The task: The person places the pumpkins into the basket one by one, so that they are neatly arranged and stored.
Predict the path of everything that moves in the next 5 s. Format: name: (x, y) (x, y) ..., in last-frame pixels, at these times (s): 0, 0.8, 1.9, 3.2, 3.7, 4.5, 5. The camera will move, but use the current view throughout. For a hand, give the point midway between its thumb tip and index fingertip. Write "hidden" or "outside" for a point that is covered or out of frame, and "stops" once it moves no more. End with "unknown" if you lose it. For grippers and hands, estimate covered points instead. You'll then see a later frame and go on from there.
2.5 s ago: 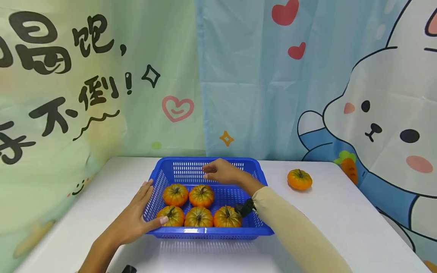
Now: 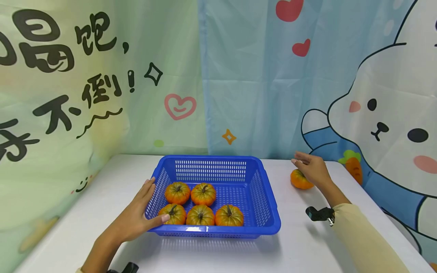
small orange pumpkin: (302, 179) (302, 179) (296, 181) (282, 164) (272, 160) (253, 161) (245, 165)
right hand: (299, 156) (316, 169) (306, 173) (293, 157) (283, 153) (263, 154) (253, 157)

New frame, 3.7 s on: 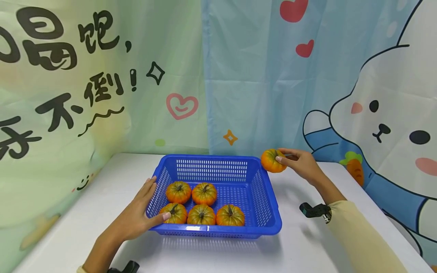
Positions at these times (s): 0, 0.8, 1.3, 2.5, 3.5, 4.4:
small orange pumpkin: (274, 161) (255, 162) (246, 165) (226, 175) (229, 193) (229, 195)
right hand: (284, 154) (264, 154) (254, 157) (233, 167) (234, 183) unknown

